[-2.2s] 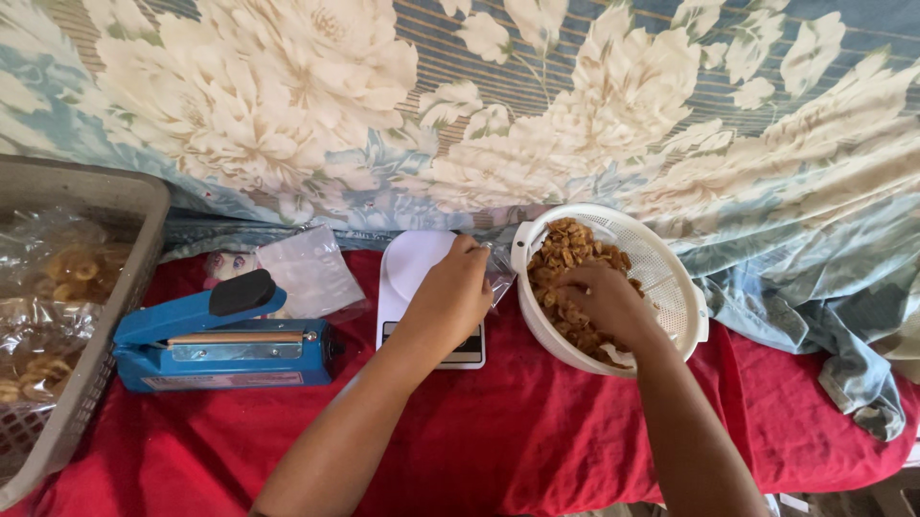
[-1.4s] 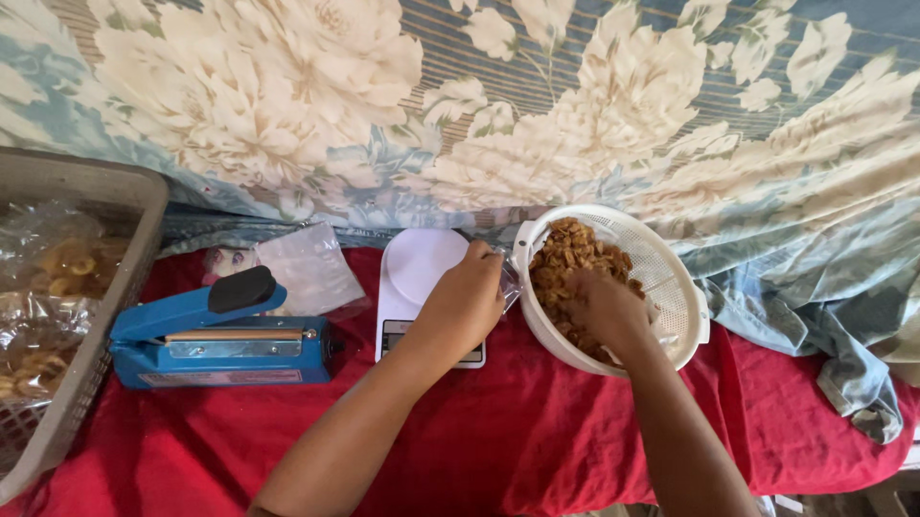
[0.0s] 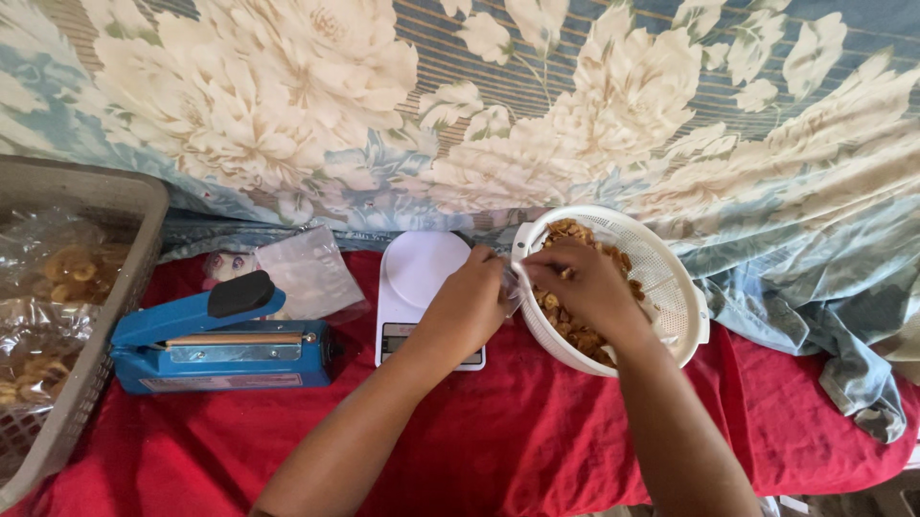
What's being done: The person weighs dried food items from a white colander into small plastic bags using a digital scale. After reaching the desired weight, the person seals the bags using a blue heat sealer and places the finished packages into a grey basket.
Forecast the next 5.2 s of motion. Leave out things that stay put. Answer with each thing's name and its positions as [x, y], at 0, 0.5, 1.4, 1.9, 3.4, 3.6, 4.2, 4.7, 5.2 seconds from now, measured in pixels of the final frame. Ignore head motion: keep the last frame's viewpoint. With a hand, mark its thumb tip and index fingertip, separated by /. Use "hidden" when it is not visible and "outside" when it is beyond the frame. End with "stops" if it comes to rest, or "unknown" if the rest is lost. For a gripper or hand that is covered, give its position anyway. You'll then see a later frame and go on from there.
left hand: [509, 296]/[506, 282] [490, 283]/[491, 257] [496, 285]/[497, 255] [492, 283]/[496, 254] [494, 289]/[496, 261] [492, 288]/[494, 264] [493, 295]/[496, 276] [492, 296]/[494, 272] [488, 292]/[492, 262]
right hand: [528, 271]/[526, 260] [594, 297]/[597, 295] [573, 286]/[598, 251] [602, 254]/[604, 242] [576, 315]/[577, 311] [572, 314]/[572, 313] [575, 273]/[572, 265] [576, 271]/[581, 259] [579, 324]/[600, 303]

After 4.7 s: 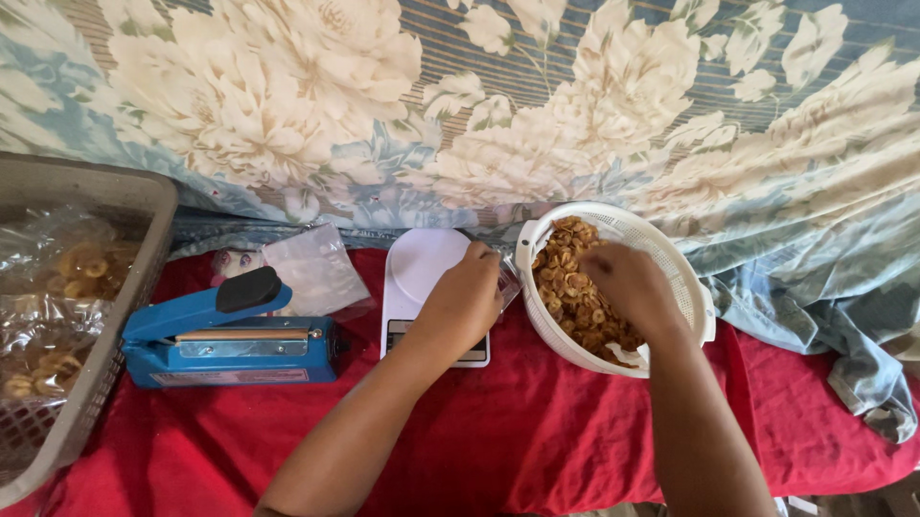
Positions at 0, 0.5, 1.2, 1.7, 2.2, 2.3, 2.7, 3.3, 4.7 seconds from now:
right hand: [578, 269]/[583, 258] [583, 323]/[603, 302] [612, 265]/[608, 251] [605, 263]/[610, 257] [571, 341]/[614, 309] [574, 344]/[612, 310] [572, 350]/[616, 294] [585, 341]/[598, 302] [597, 291]/[602, 290]

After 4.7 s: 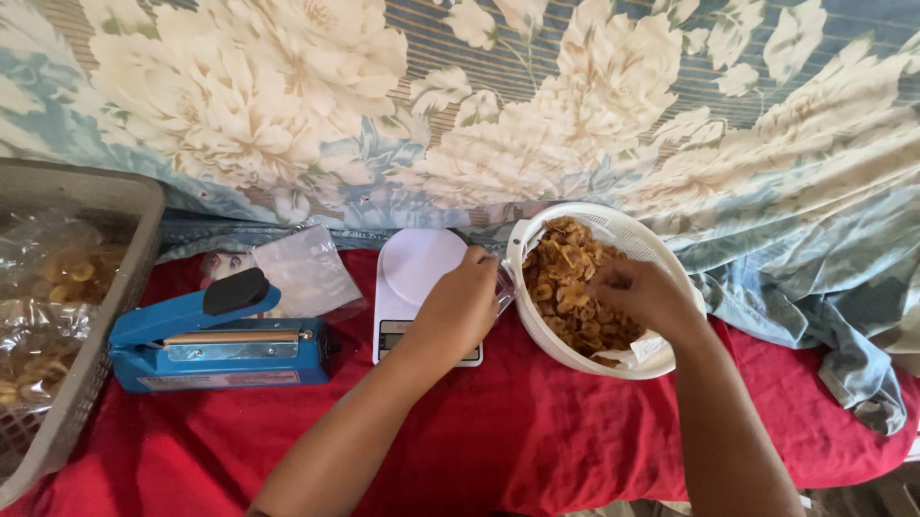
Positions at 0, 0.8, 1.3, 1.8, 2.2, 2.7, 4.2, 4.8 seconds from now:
golden dried banana chips: hidden hidden hidden hidden hidden hidden [543, 282] [513, 266]
left hand: [490, 297]/[492, 273] [502, 284]/[487, 252] [484, 281]/[487, 247] [487, 287]/[489, 253] [489, 289]/[495, 264] [480, 277]/[481, 242] [500, 297]/[494, 277] [511, 280]/[505, 262]
right hand: [587, 288]/[592, 286] [536, 269]/[534, 260] [585, 304]/[584, 297] [586, 316]/[589, 306] [527, 282]/[522, 265] [548, 297]/[543, 281] [558, 279]/[551, 268] [526, 262]/[520, 251]

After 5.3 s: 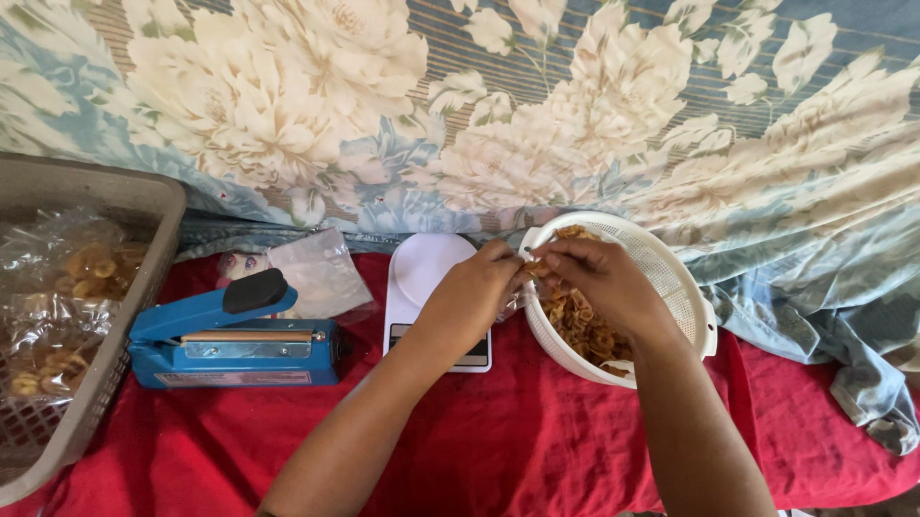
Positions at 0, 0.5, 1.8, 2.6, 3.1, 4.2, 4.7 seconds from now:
small clear plastic bag: [516, 294] [521, 289] [513, 279] [501, 264] stops
golden dried banana chips: [536, 269] [527, 267] [514, 257] hidden hidden hidden hidden
yellow dried banana chip: hidden hidden hidden hidden hidden [578, 243] [498, 265]
left hand: [523, 279]/[520, 272] [508, 291]/[511, 277] [511, 274]/[509, 261] [508, 274]/[500, 233] [504, 271]/[493, 232] [511, 284]/[504, 243] [508, 279]/[494, 233]
right hand: [549, 259]/[536, 255] [534, 273]/[528, 249] [524, 259]/[520, 239] [541, 238]/[543, 218] [587, 276]/[587, 259] [588, 243]/[581, 242] [560, 241]/[564, 230]

